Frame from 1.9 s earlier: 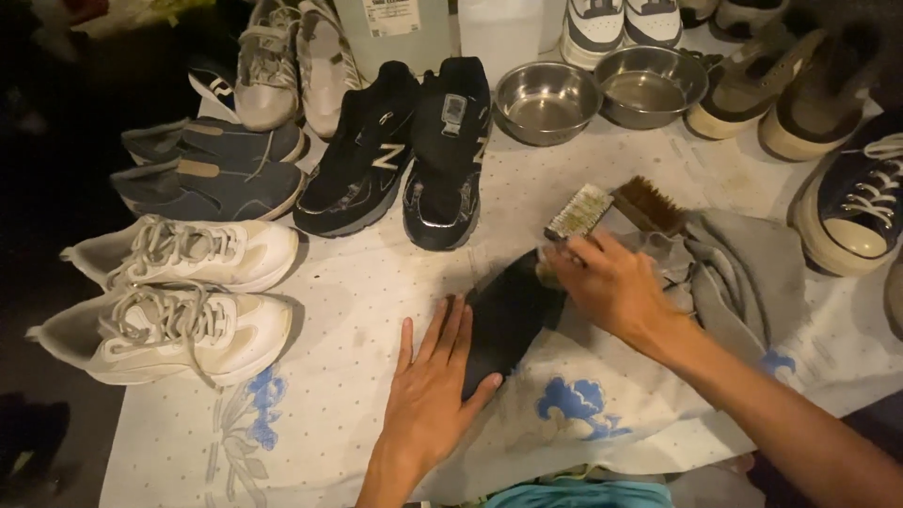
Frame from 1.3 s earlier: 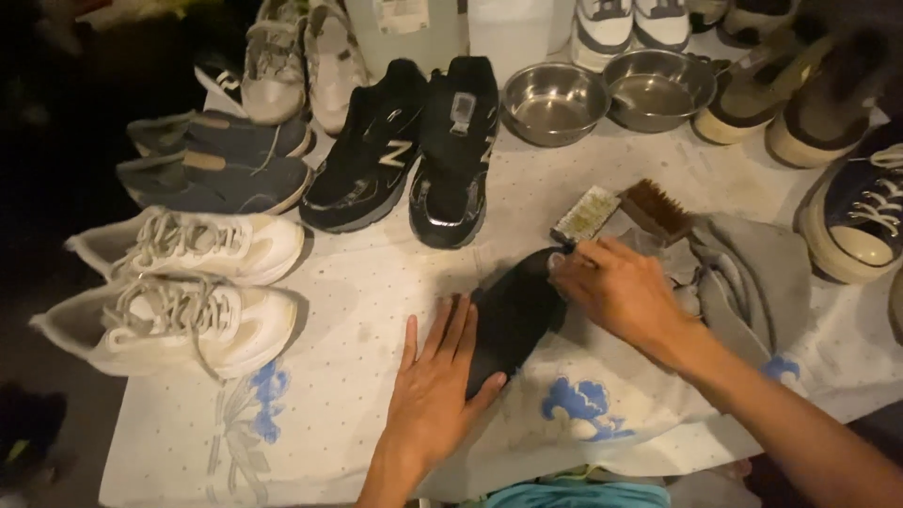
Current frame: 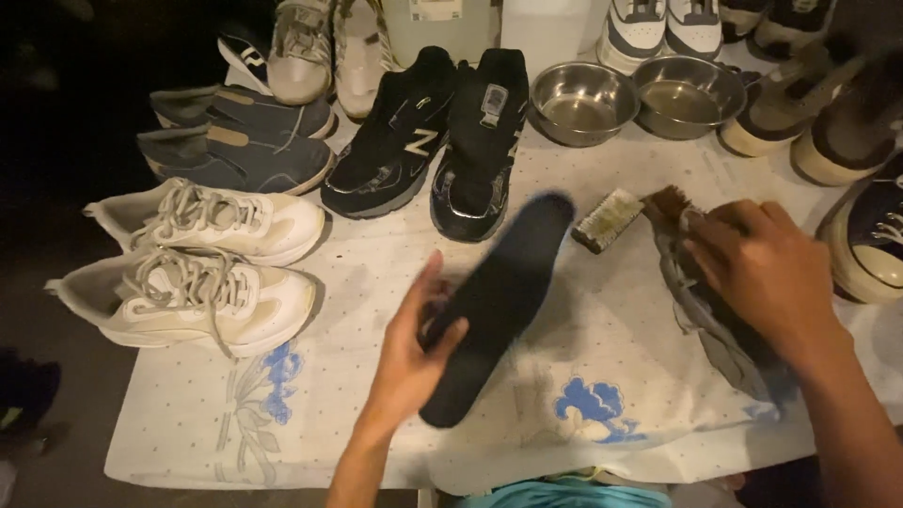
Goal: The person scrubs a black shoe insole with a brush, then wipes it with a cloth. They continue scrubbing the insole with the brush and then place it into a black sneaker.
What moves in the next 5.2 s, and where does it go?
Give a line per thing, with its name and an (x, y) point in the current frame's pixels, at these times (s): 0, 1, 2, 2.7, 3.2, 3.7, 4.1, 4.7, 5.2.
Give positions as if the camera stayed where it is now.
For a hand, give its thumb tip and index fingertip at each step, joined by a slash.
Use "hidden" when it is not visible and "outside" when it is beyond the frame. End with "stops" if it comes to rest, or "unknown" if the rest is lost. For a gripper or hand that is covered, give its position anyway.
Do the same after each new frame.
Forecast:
black insole: (497, 308) (553, 160) (528, 152) (480, 130) (481, 127) (481, 123) (479, 125) (434, 122) (410, 133)
grey cloth: (722, 322) (816, 317) (771, 268) stops
black New Balance sneaker: (392, 138) (392, 138) (392, 138) (392, 138) (403, 122) (402, 128) (369, 144) (313, 108) (376, 89)
black New Balance sneaker: (480, 144) (480, 144) (480, 144) (501, 183) (497, 187) (510, 154) (509, 140) (441, 198) (433, 169)
left hand: (464, 322)/(441, 255) (485, 172)/(539, 158) (494, 158)/(479, 125) (398, 133)/(391, 94) (416, 140)/(399, 106) (414, 113)/(401, 101) (367, 104)/(346, 93) (313, 76)/(286, 69) (387, 76)/(361, 55)
right hand: (693, 242)/(697, 225) (550, 209)/(538, 172) (587, 206)/(592, 175) (485, 169)/(506, 146) (491, 157)/(511, 139) (455, 150)/(521, 120) (456, 134)/(522, 105) (416, 142)/(471, 101) (424, 80)/(423, 107)

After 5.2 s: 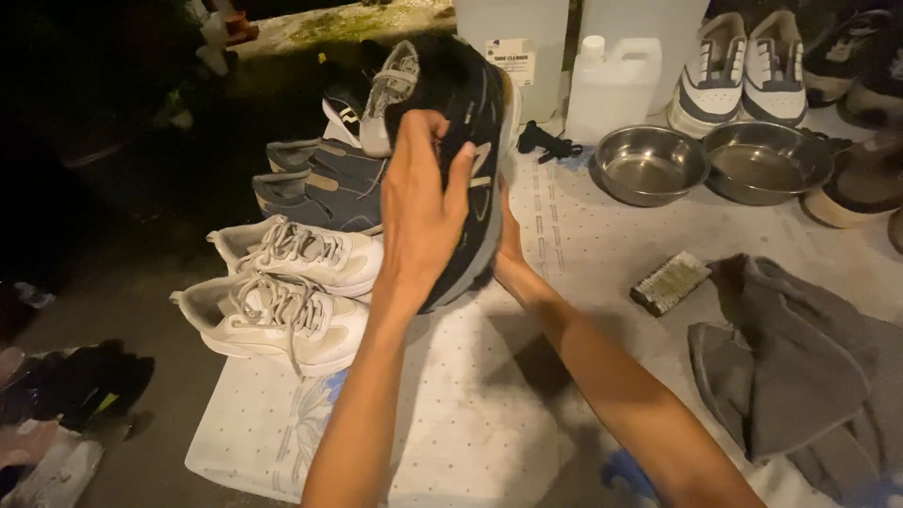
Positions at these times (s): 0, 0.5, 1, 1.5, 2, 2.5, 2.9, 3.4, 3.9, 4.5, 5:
black insole: (480, 190) (457, 199) stops
black New Balance sneaker: (459, 167) (578, 209) (548, 203) (551, 209) (555, 213) (545, 204) (544, 210) (545, 210) (543, 209) (546, 211) (551, 202)
black New Balance sneaker: (499, 225) (493, 195) stops
left hand: (467, 150)/(447, 133) (605, 192)/(606, 169) (589, 183)/(588, 192) (553, 187)/(563, 153) (554, 178)/(557, 153) (551, 236)/(557, 204) (575, 283)/(570, 227) (573, 288)/(574, 235) (573, 286)/(572, 237) (574, 285)/(572, 232) (582, 249)/(553, 205)
right hand: (498, 148)/(495, 167) (662, 137)/(640, 135) (603, 168)/(588, 150) (574, 138)/(563, 131) (552, 146)/(550, 143) (556, 157)/(558, 154) (548, 167)/(556, 170) (549, 175)/(549, 176) (552, 165)/(537, 159) (547, 157)/(537, 164) (550, 164)/(561, 173)

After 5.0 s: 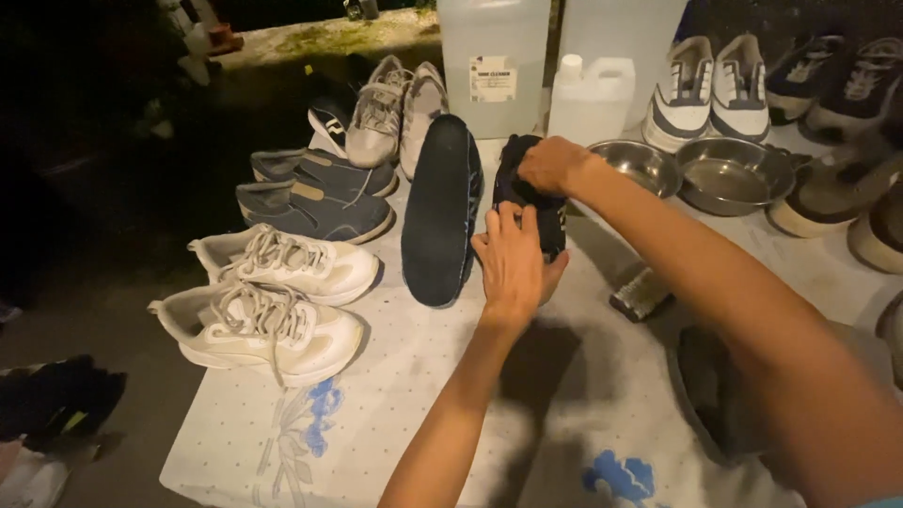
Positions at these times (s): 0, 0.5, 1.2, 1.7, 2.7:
left hand: (562, 254)/(534, 211) (557, 256)/(540, 238) (569, 263)/(534, 226) (549, 242)/(540, 226) (562, 245)/(538, 194)
right hand: (531, 172)/(542, 181) (531, 178)/(532, 184) (519, 163)/(538, 173) (522, 155)/(538, 166) (529, 147)/(540, 156)

